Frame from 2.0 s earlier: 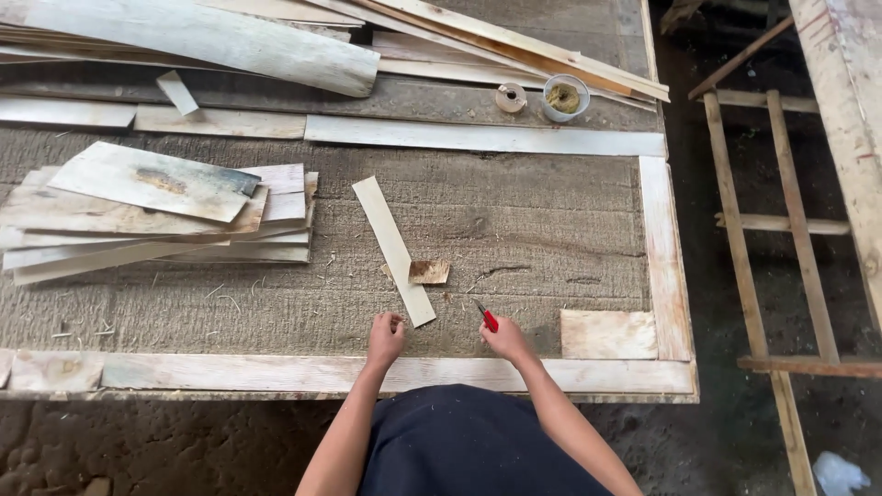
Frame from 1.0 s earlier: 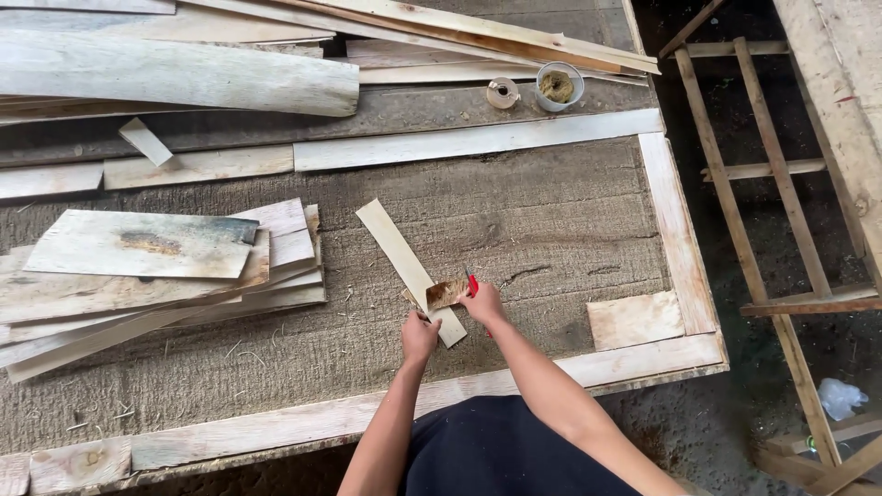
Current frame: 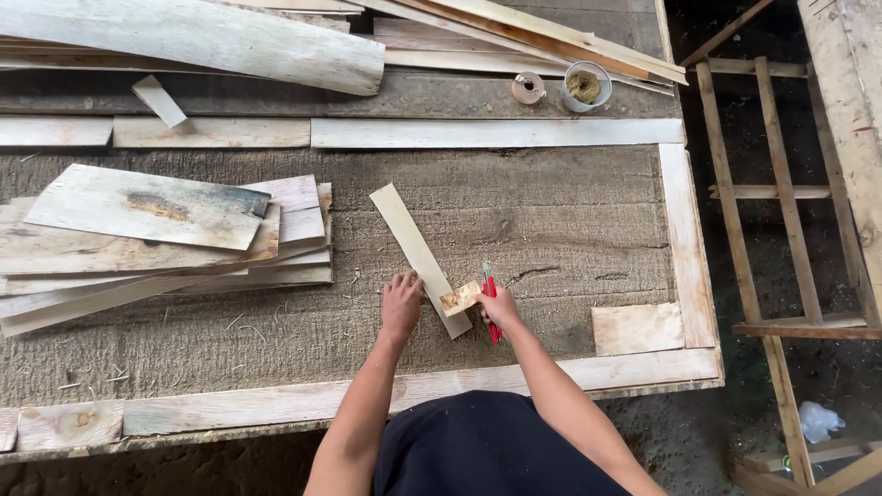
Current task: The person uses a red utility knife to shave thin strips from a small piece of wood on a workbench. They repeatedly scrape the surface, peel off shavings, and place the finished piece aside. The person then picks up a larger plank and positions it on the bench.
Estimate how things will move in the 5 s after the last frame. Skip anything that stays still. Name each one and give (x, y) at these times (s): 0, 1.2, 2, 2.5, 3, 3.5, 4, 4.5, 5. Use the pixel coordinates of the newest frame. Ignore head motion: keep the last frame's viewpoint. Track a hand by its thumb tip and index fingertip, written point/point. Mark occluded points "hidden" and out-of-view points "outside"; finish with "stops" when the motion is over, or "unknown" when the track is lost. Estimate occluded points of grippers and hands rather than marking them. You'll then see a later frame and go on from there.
red utility knife: (491, 299) (472, 274) (500, 338) (529, 375) (507, 372) (494, 352) (458, 331) (457, 325) (426, 310)
small brown wood scrap: (460, 298) (445, 266) (438, 57) stops
white plank with dark-stained end: (150, 207) (150, 207) (150, 207) (150, 207) (150, 207) (150, 207) (150, 207) (145, 201) (114, 162)
left hand: (419, 299)/(419, 287) (445, 313)/(436, 295) (429, 348)/(431, 340) (436, 370)/(438, 366) (423, 433)/(427, 420) (348, 380)/(353, 373) (223, 280)/(227, 265) (238, 254)/(231, 232) (168, 136)/(177, 129)
right hand: (477, 299)/(479, 296) (454, 271)/(459, 272) (484, 338)/(483, 342) (509, 373)/(509, 373) (491, 381)/(492, 381) (477, 356)/(474, 356) (441, 329)/(440, 332) (441, 324)/(439, 326) (409, 310)/(409, 310)

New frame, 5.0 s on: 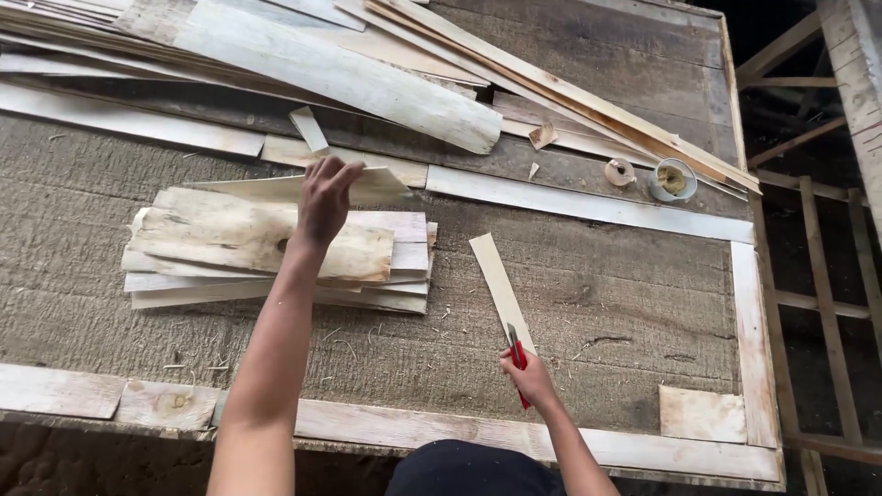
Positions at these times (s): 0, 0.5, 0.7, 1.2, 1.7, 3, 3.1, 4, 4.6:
red utility knife: (518, 362) (485, 379) (490, 396) (497, 400) (498, 402) (503, 396) (509, 402) (596, 385) (505, 338)
white plank with dark-stained end: (300, 186) (396, 343) (417, 359) (419, 368) (416, 371) (419, 344) stops
pale plank with knot hole: (262, 237) (262, 237) (262, 237) (260, 242) (265, 211) (283, 185) stops
mottled rough plank: hidden hidden hidden hidden (262, 258) (364, 281) (386, 298) (441, 376) (322, 380)
left hand: (354, 173)/(365, 169) (466, 285)/(467, 289) (415, 286)/(411, 269) (365, 278)/(364, 263) (360, 225)/(366, 228) (405, 251)/(410, 238) (429, 263)/(434, 250) (505, 351)/(488, 360) (403, 354)/(385, 322)
right hand: (502, 359)/(501, 359) (481, 339)/(484, 342) (478, 357)/(483, 359) (480, 364)/(490, 366) (482, 367)/(490, 368) (486, 367)/(485, 379) (489, 378)/(488, 393) (585, 366)/(579, 373) (493, 353)/(498, 343)

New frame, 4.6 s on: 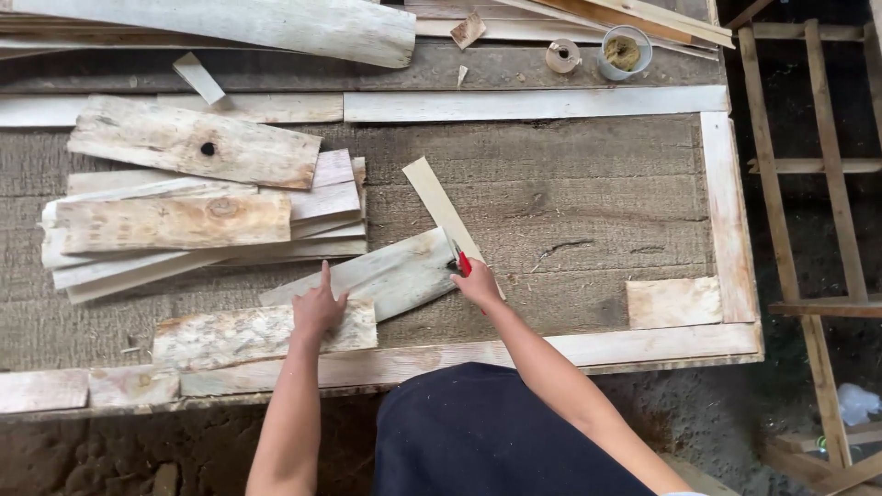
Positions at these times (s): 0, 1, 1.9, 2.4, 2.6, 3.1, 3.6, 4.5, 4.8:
red utility knife: (462, 260) (481, 265) (606, 270) (678, 250) (684, 252) (665, 287) (648, 268) (712, 248) (715, 251)
white plank with dark-stained end: (372, 280) (383, 291) (564, 225) (624, 256) (629, 273) (575, 185) (580, 160) (629, 249) (635, 247)
mottled rough plank: (265, 333) (284, 339) (513, 315) (665, 314) (724, 316) (778, 303) (845, 302) outside outside
left hand: (349, 295)/(327, 266) (358, 275)/(344, 281) (472, 238)/(472, 230) (565, 244)/(570, 238) (589, 242)/(588, 242) (556, 228)/(546, 213) (568, 219)/(550, 193) (548, 280)/(519, 264) (561, 283)/(531, 260)
right hand: (451, 277)/(457, 266) (454, 266)/(476, 263) (593, 246)/(594, 253) (661, 235)/(662, 237) (669, 237)/(668, 237) (674, 252)/(632, 270) (633, 256)/(629, 248) (696, 256)/(694, 251) (701, 260)/(697, 254)

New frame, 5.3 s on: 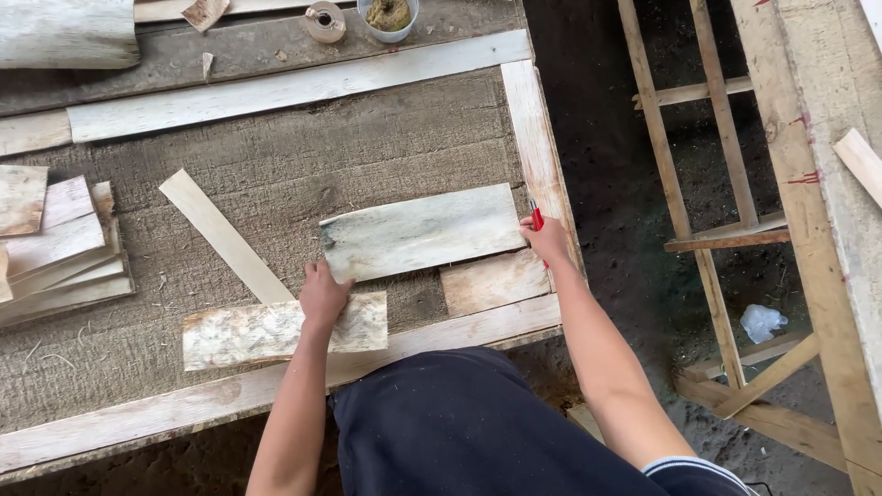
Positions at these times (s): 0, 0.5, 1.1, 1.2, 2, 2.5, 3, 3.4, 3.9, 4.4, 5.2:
red utility knife: (537, 219) (552, 221) (551, 218) (551, 220) (430, 291) (482, 239) (532, 184) (535, 148) stops
mottled rough plank: (285, 331) (285, 331) (285, 331) (285, 331) (285, 331) (328, 294) (421, 161) (434, 127) (436, 136) (433, 148) (432, 159)
left hand: (354, 283)/(328, 269) (369, 278)/(344, 266) (374, 281)/(346, 266) (372, 279)/(346, 265) (343, 264)/(330, 254) (295, 248)/(254, 239) (350, 205)/(329, 196) (368, 195)/(344, 183) (369, 204)/(348, 189) (369, 205)/(347, 191) (376, 213)/(345, 188)
right hand: (521, 232)/(520, 224) (537, 233)/(535, 225) (536, 236)/(534, 225) (535, 236)/(534, 225) (405, 299)/(414, 294) (456, 239)/(464, 237) (510, 182)/(517, 178) (519, 162)/(523, 154) stops

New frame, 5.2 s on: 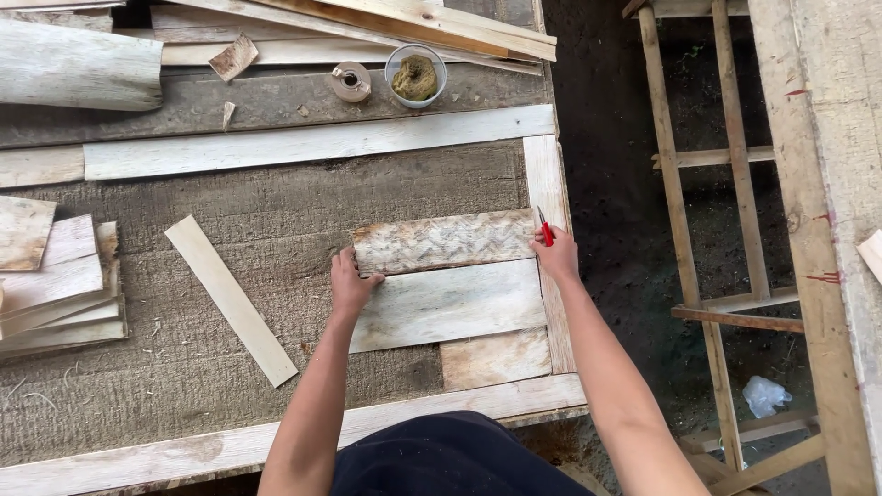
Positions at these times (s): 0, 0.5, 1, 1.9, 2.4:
red utility knife: (546, 231) (547, 235) (555, 274) (547, 283) (545, 255)
left hand: (382, 280)/(353, 252) (382, 281)/(352, 255) (356, 308)/(335, 296) (321, 319)/(319, 311) (334, 288)/(331, 275)
right hand: (531, 245)/(534, 234) (533, 245)/(537, 237) (541, 281)/(544, 276) (533, 294)/(536, 287) (531, 265)/(534, 258)

